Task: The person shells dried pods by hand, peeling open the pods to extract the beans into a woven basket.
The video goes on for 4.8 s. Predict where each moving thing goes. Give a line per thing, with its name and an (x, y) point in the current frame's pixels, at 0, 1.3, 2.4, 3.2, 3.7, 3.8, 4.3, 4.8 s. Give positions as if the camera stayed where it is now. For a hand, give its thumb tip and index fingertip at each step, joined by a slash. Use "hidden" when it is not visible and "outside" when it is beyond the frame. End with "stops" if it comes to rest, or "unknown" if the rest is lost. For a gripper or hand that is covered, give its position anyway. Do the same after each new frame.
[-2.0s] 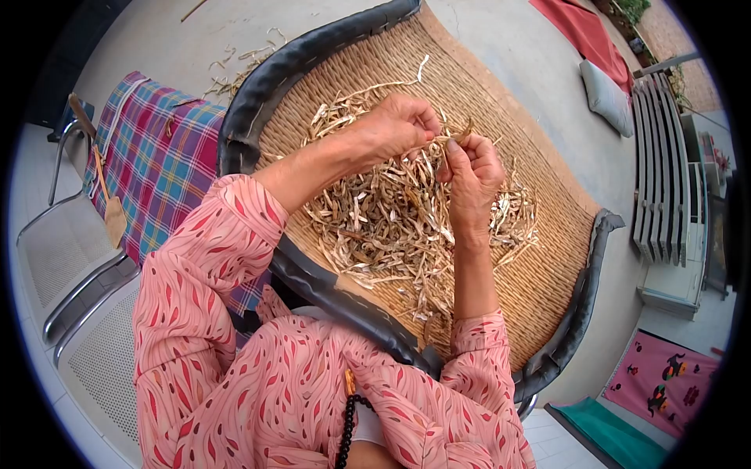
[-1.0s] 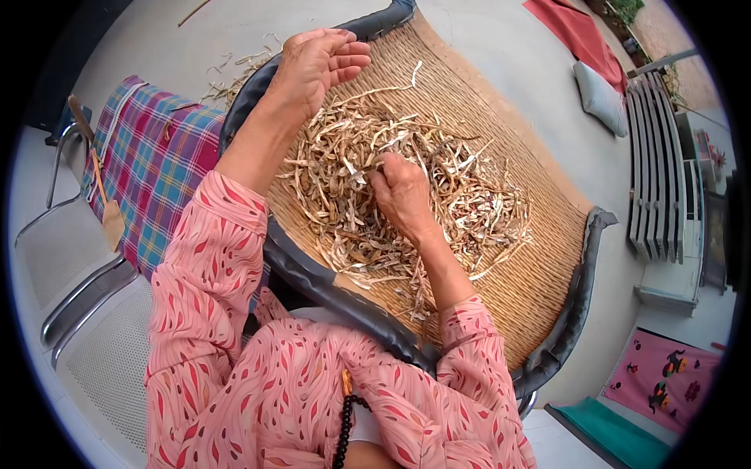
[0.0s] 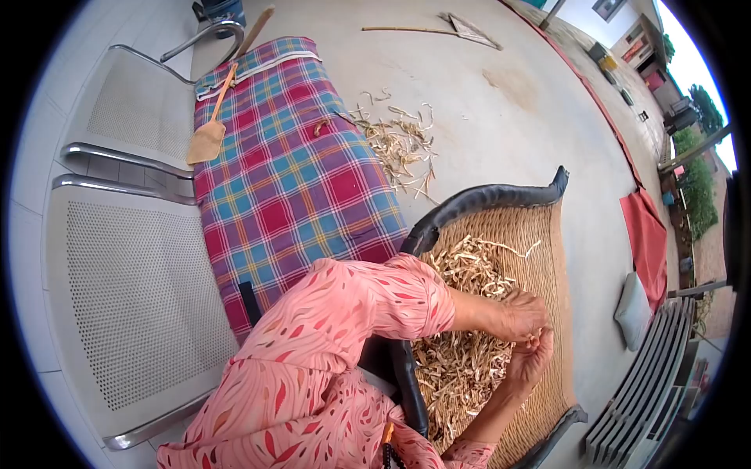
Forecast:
dried bean pod: (540, 333) (534, 322) (528, 326) (537, 321) (533, 318) (533, 319) hidden hidden
left hand: (526, 333)/(522, 328) (530, 319)/(526, 319) (534, 316)/(529, 320) (536, 322)/(539, 321) (534, 319)/(535, 318) (534, 318)/(534, 319) (550, 220)/(546, 220) (545, 227)/(544, 227)
right hand: (550, 329)/(546, 325) (538, 325)/(533, 325) (542, 326)/(538, 328) (546, 327)/(548, 316) (538, 322)/(539, 316) (540, 321)/(542, 314) (490, 323)/(492, 321) (475, 284)/(473, 279)

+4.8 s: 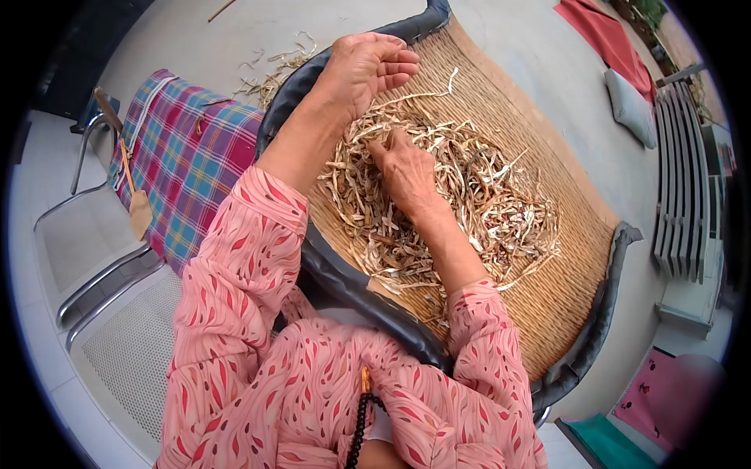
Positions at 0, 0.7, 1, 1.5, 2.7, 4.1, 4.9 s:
tangled bunch of dried pods: hidden (427, 141) (467, 142) (463, 137) (469, 146) (472, 143) (463, 143)
left hand: (399, 43)/(405, 45) (421, 63)/(425, 64) (457, 128)/(459, 135) (463, 122)/(459, 130) (459, 150)/(456, 152) (464, 145)/(461, 145) (468, 128)/(467, 129)
right hand: (389, 154)/(384, 150) (428, 143)/(427, 137) (491, 134)/(483, 134) (512, 132)/(502, 131) (480, 143)/(477, 144) (483, 137)/(477, 144) (467, 146)/(459, 148)

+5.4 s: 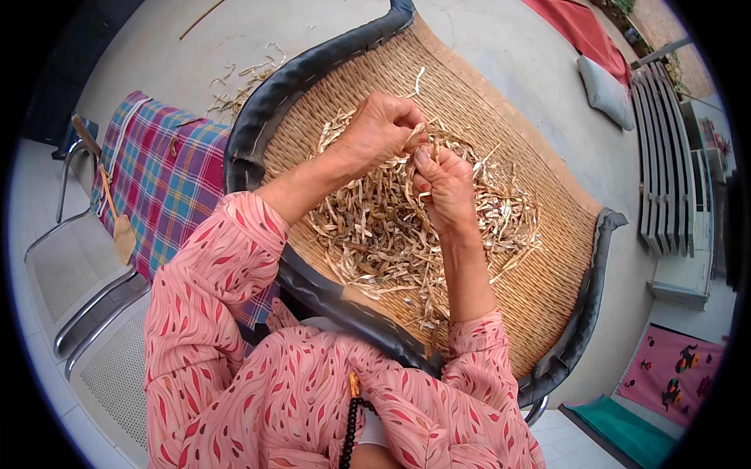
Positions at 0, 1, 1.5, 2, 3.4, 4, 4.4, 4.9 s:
tangled bunch of dried pods: (418, 150) (425, 146) (423, 147) (427, 146) (436, 155) (426, 155) (429, 155) (423, 160)
left hand: (425, 137)/(426, 134) (418, 141)/(417, 142) (410, 136)/(411, 136) (416, 139)/(418, 140) (428, 150)/(424, 154) (420, 140)/(417, 142) (416, 143)/(414, 146) (427, 145)/(417, 150)
right hand: (421, 149)/(416, 151) (425, 154)/(424, 159) (423, 153)/(423, 158) (430, 154)/(427, 156) (439, 152)/(439, 155) (434, 160)/(437, 163) (439, 163)/(443, 164) (423, 164)/(416, 155)

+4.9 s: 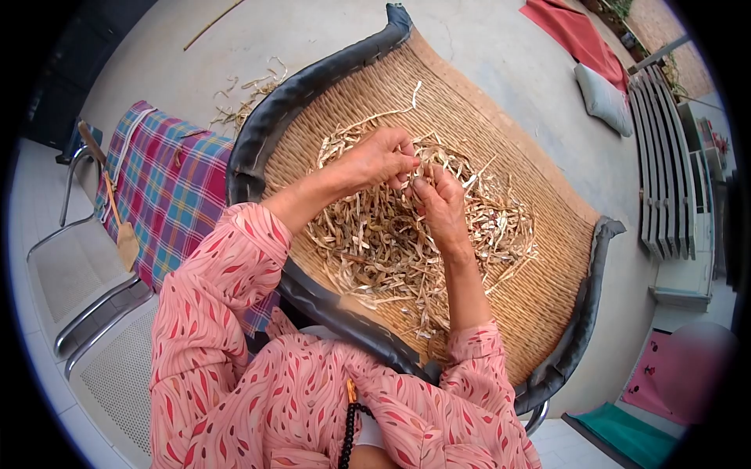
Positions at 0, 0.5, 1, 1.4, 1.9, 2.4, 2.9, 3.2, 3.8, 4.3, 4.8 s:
tangled bunch of dried pods: (417, 174) (414, 171) (304, 17) hidden hidden hidden hidden hidden hidden hidden hidden
small handful of dried pods: hidden hidden hidden hidden hidden hidden (470, 211) (436, 207) (398, 168) (409, 178) (415, 185)
pile of dried bean pods: (408, 222) (408, 222) (408, 222) (422, 217) (447, 250) (440, 247) stops
left hand: (420, 160)/(411, 164) (420, 182)/(418, 174) (403, 260)/(403, 258) (384, 283)/(392, 277) (412, 232)/(406, 226) (418, 219)/(410, 215) (431, 200)/(432, 205) (445, 194)/(447, 201) (407, 140)/(418, 158) (418, 149)/(442, 162) (425, 159)/(439, 163)
right hand: (417, 178)/(411, 169) (414, 180)/(419, 179) (341, 18)/(349, 11) (324, 227)/(329, 172) (521, 284)/(519, 272) (484, 232)/(482, 235) (474, 208)/(473, 211) (443, 196)/(441, 195) (425, 198)/(435, 198) (416, 176)/(413, 180) (425, 179)/(422, 185)

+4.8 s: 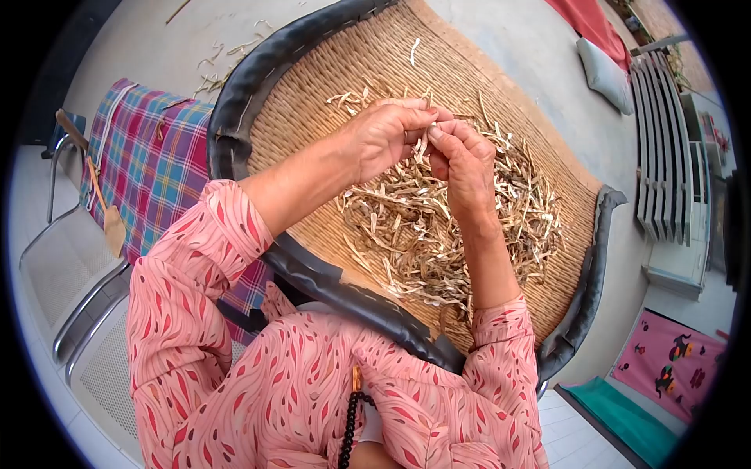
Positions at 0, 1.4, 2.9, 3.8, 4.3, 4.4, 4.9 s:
small handful of dried pods: (422, 141) (410, 123) (392, 109) (414, 110) stops
left hand: (434, 112)/(449, 118) (425, 98)/(412, 114) (412, 85)/(414, 100) (433, 121)/(423, 127) (425, 118)/(417, 124) (424, 120)/(417, 124) (432, 128)/(432, 126)
right hand: (435, 134)/(431, 141) (423, 134)/(426, 136) (418, 161)/(429, 159) (429, 141)/(427, 141) (434, 134)/(434, 140) stops

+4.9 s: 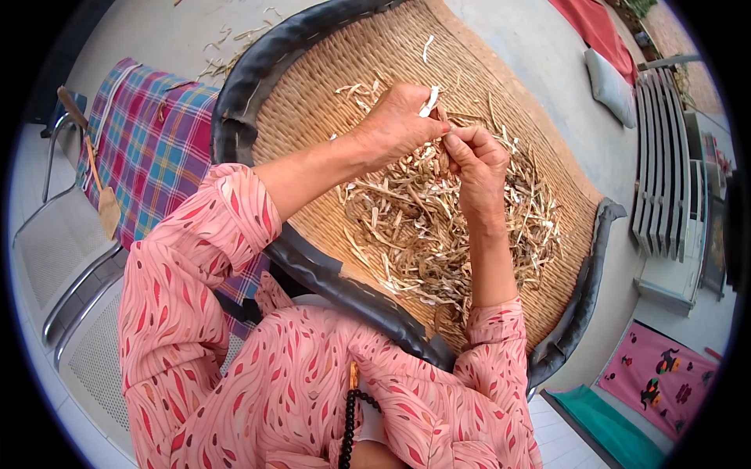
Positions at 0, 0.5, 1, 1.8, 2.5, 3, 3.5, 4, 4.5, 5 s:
small handful of dried pods: (431, 103) (432, 100) (431, 89) (402, 90) (436, 113) (440, 113) (434, 114) (420, 99) (424, 103) (408, 93)
left hand: (445, 127)/(444, 125) (446, 121)/(447, 118) (444, 100)/(441, 107) (407, 42)/(413, 60) (445, 141)/(440, 134) (436, 134)/(433, 132) (461, 119)/(441, 123) (440, 94)/(430, 101) (444, 101)/(436, 104) (425, 78)/(419, 78)
right hand: (450, 135)/(449, 136) (460, 128)/(455, 133) (466, 125)/(459, 127) (384, 165)/(397, 165) (453, 125)/(448, 130) (452, 129)/(450, 135) (441, 129)/(444, 130) (424, 184)/(428, 193) (441, 130)/(438, 136) (421, 161)/(423, 168)

